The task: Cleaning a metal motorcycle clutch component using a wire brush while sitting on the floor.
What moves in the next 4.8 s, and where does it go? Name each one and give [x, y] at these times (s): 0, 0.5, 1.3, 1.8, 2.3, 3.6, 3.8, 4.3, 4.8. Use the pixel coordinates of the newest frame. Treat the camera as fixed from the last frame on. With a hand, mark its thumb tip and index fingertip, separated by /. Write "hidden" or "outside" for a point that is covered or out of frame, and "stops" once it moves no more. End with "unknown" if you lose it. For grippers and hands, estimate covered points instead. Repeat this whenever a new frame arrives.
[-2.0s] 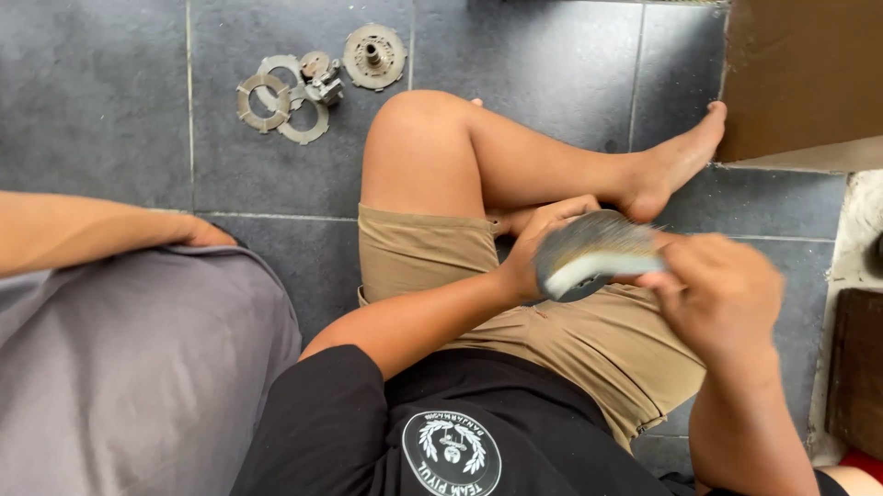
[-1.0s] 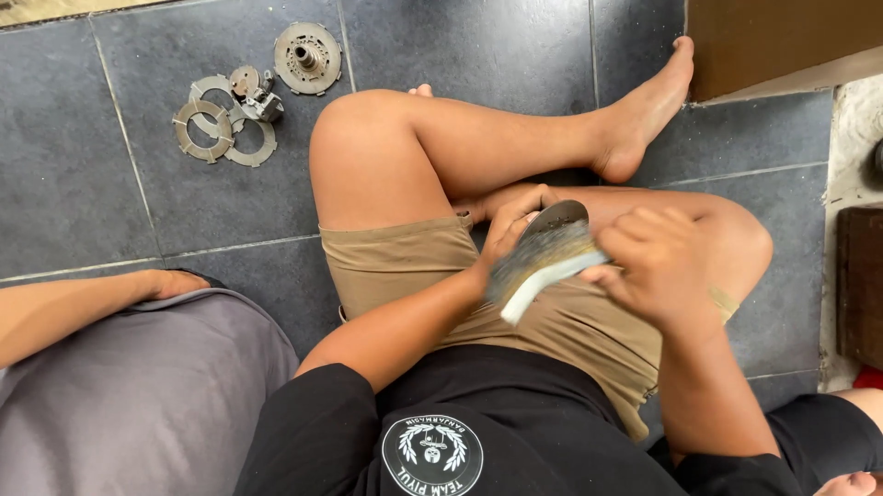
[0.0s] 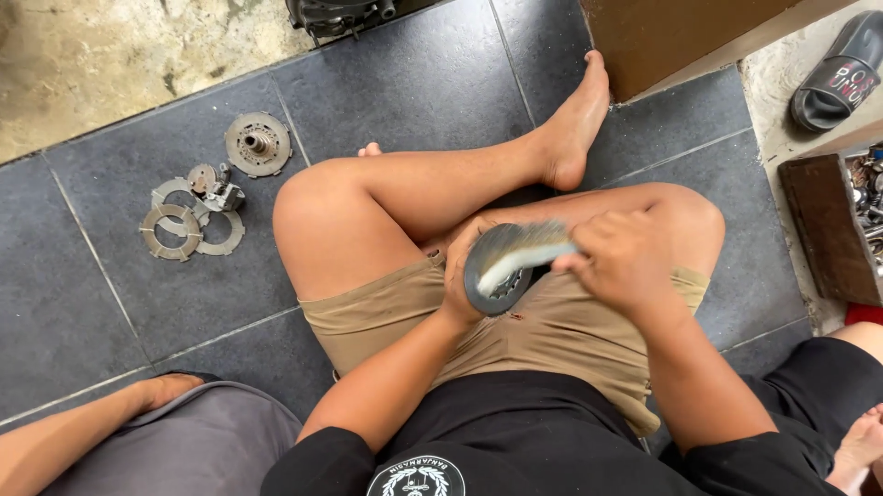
round dark metal clutch hub: [498, 269] [505, 262] [508, 262] [512, 263] [520, 273] [512, 249] [512, 245] [504, 241] [520, 254]
wire brush with grey and red handle: [541, 249] [559, 231] [571, 239] [565, 254] [548, 273] [562, 226] [533, 254] [511, 257] [531, 244]
left hand: [488, 231]/[520, 237] [485, 236]/[518, 242] [501, 232]/[517, 243] [508, 239]/[517, 249] [514, 248]/[528, 256] [500, 220]/[523, 229] [497, 226]/[523, 204] [483, 217]/[510, 207] [484, 223]/[512, 198]
right hand: [551, 274]/[580, 252] [565, 263]/[594, 247] [572, 248]/[604, 251] [570, 259]/[599, 254] [558, 273]/[589, 258] [571, 254]/[599, 252] [546, 268]/[580, 258] [531, 257]/[568, 259] [545, 257]/[576, 266]

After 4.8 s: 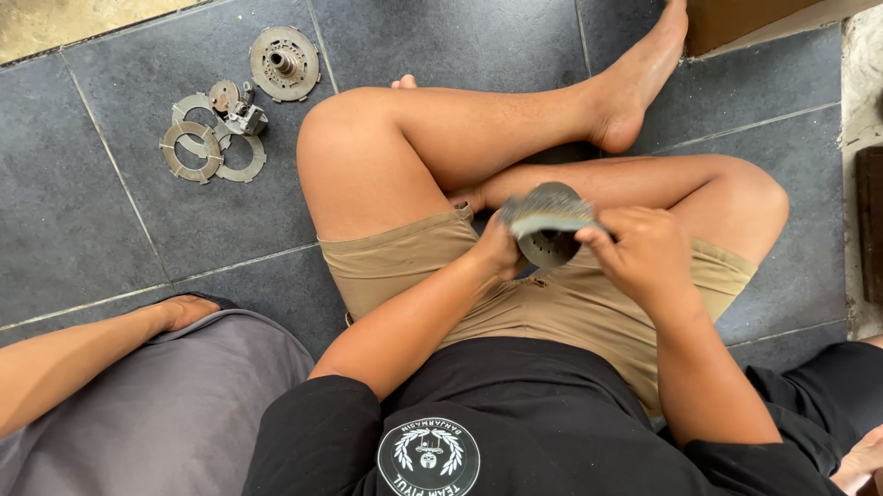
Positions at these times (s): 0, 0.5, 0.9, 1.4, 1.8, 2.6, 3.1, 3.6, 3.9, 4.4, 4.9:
round dark metal clutch hub: [549, 227] [549, 219] [546, 224] [531, 215] [530, 207] [517, 224] [517, 226] [520, 215] stops
wire brush with grey and red handle: [563, 218] [571, 195] [544, 222] [559, 217] [526, 238] [545, 217] [535, 221] [541, 228] [553, 209] [549, 195] [530, 204]
left hand: [515, 192]/[547, 167] [513, 170]/[533, 184] [510, 176]/[527, 186] [512, 170]/[528, 175] [515, 164]/[529, 169] [517, 175]/[525, 182] [519, 179]/[524, 189] [514, 174]/[518, 187] [511, 171]/[514, 188] [503, 175]/[513, 191] [519, 178]/[524, 197]
right hand: [577, 233]/[609, 245] [579, 224]/[614, 233] [563, 232]/[602, 238] [575, 237]/[606, 243] [545, 243]/[582, 240] [554, 236]/[581, 242] [553, 234]/[581, 249] [560, 241]/[582, 250] [574, 237]/[573, 197] [580, 231]/[561, 192] [572, 241]/[548, 203]

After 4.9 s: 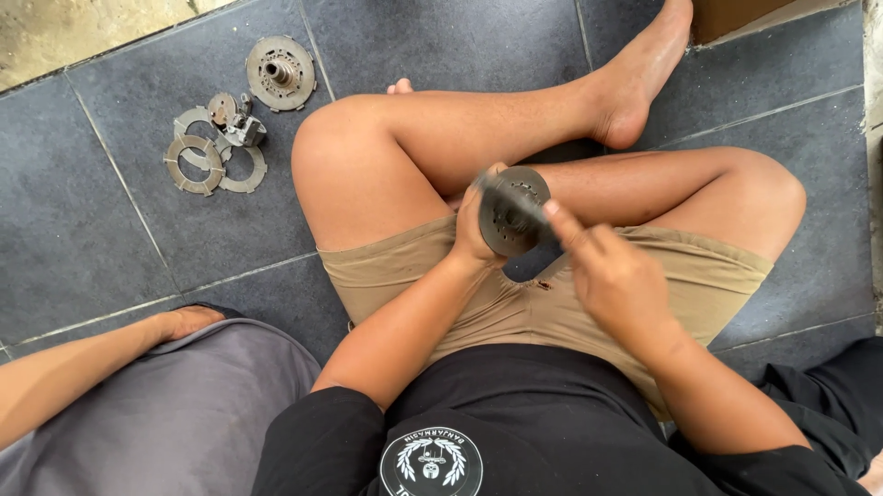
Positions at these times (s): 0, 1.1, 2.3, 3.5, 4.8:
wire brush with grey and red handle: [527, 205] [541, 177] [513, 209] [537, 204] [538, 197]
left hand: [516, 179]/[521, 198] [509, 174]/[515, 193] [501, 171]/[505, 188] [494, 166]/[497, 183] [497, 170]/[504, 186]
right hand: [571, 244]/[546, 205] [590, 226]/[555, 189] [570, 234]/[542, 204] [579, 235]/[554, 200] [595, 232]/[565, 196]

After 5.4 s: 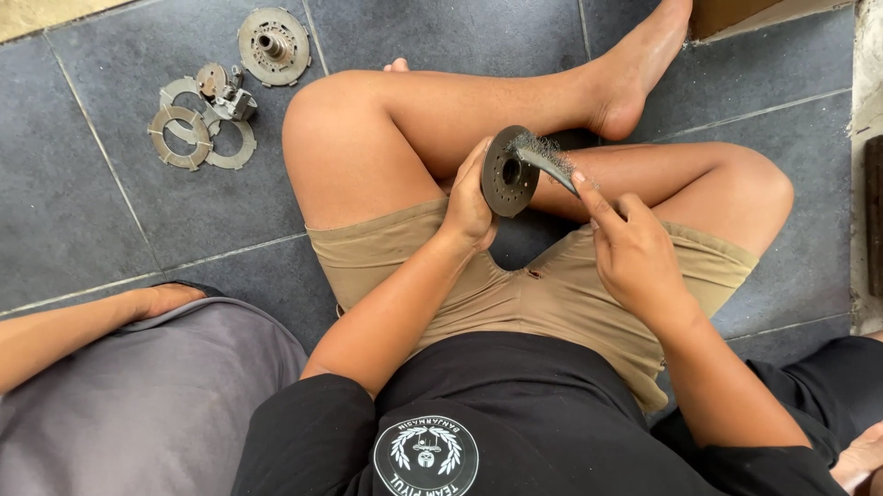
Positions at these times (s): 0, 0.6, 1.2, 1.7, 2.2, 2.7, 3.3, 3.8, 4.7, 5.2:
round dark metal clutch hub: [510, 172] [510, 182] [517, 186] [519, 187] [517, 191] [518, 189] [519, 189] [518, 187] [526, 194] [524, 191]
wire brush with grey and red handle: [557, 169] [541, 202] [536, 208] [544, 207] [550, 194] [554, 185] [557, 208] [558, 201] [565, 172] [556, 183]
left hand: [492, 148]/[509, 163] [498, 142]/[515, 168] [501, 145]/[520, 170] [501, 146]/[521, 167] [504, 147]/[526, 168] [503, 147]/[527, 164] [502, 147]/[527, 161] [504, 147]/[531, 160] [513, 161]/[531, 175] [509, 155]/[527, 171]
right hand: [591, 225]/[568, 180] [563, 253]/[551, 212] [572, 247]/[555, 208] [575, 253]/[557, 215] [569, 256]/[554, 218] [573, 251]/[558, 211] [585, 249]/[563, 210] [588, 245]/[566, 206] [581, 237]/[567, 193] [572, 244]/[559, 201]

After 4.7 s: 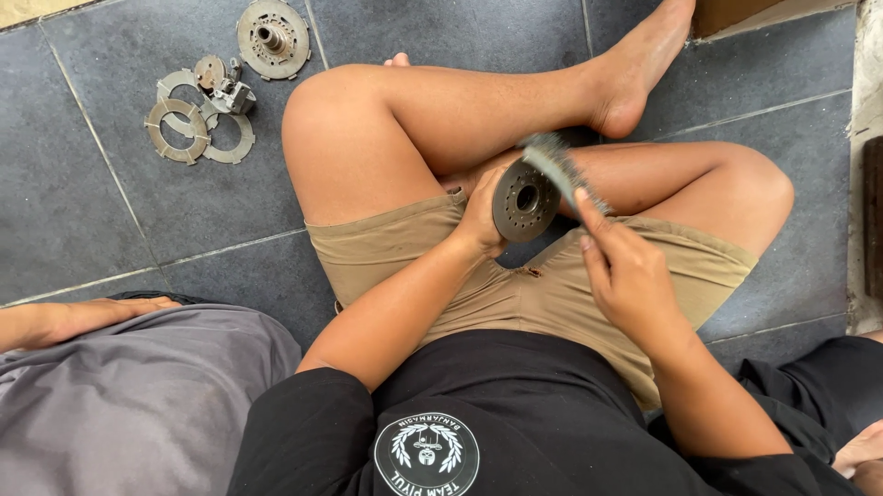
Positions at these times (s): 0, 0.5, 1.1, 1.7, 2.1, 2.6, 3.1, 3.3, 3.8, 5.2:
round dark metal clutch hub: [526, 200] [524, 197] [526, 185] [512, 194] [518, 189] [523, 195] [523, 169] [517, 177] [497, 180] [510, 179]
wire brush with grey and red handle: [566, 179] [557, 189] [581, 175] [541, 193] [561, 187] [540, 211] [537, 205] [559, 180] [542, 177] [542, 174]
left hand: [514, 166]/[532, 181] [510, 161]/[528, 177] [497, 166]/[525, 152] [496, 156]/[518, 164] [491, 150]/[517, 166] [502, 154]/[518, 166] [506, 154]/[518, 174] [497, 146]/[510, 164] [493, 149]/[506, 164] [462, 162]/[478, 162]
right hand: [580, 244]/[568, 200] [572, 250]/[560, 207] [591, 236]/[585, 190] [562, 249]/[551, 202] [574, 249]/[563, 204] [571, 254]/[558, 211] [568, 250]/[552, 209] [578, 241]/[564, 193] [567, 237]/[555, 184] [562, 241]/[543, 196]

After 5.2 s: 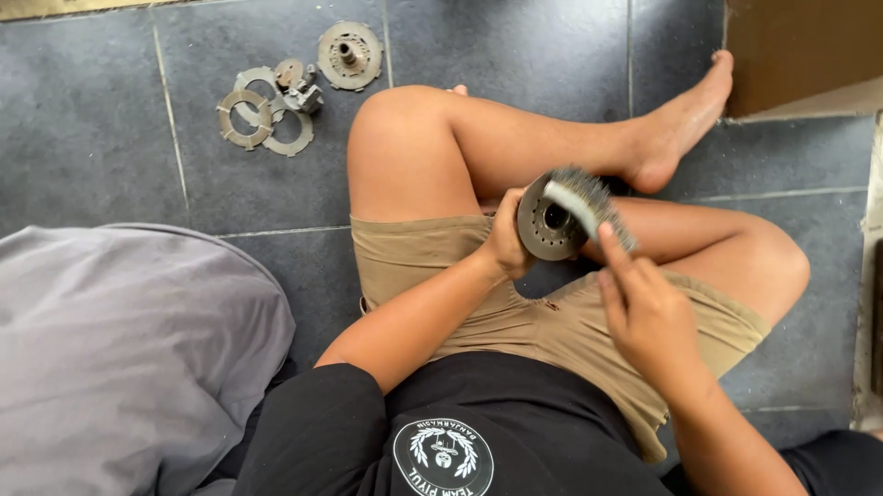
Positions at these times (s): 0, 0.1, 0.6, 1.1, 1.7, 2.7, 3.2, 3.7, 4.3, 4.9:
wire brush with grey and red handle: [590, 212] [564, 240] [597, 213] [600, 219] [585, 234] [574, 228] [574, 229] [592, 222] [588, 220] [572, 235]
left hand: [510, 194]/[525, 196] [508, 194]/[523, 195] [508, 195]/[524, 194] [516, 202]/[534, 200] [531, 207]/[551, 204] [539, 206]/[567, 200] [542, 204]/[573, 196] [536, 203]/[570, 190] [530, 204]/[563, 194] [541, 205]/[567, 193]
right hand: [601, 278]/[589, 232] [588, 290]/[576, 244] [600, 279]/[602, 228] [601, 283]/[607, 234] [591, 290]/[593, 245] [580, 289]/[589, 238] [577, 294]/[588, 245] [584, 291]/[592, 242] [590, 283]/[604, 232] [581, 295]/[585, 247]

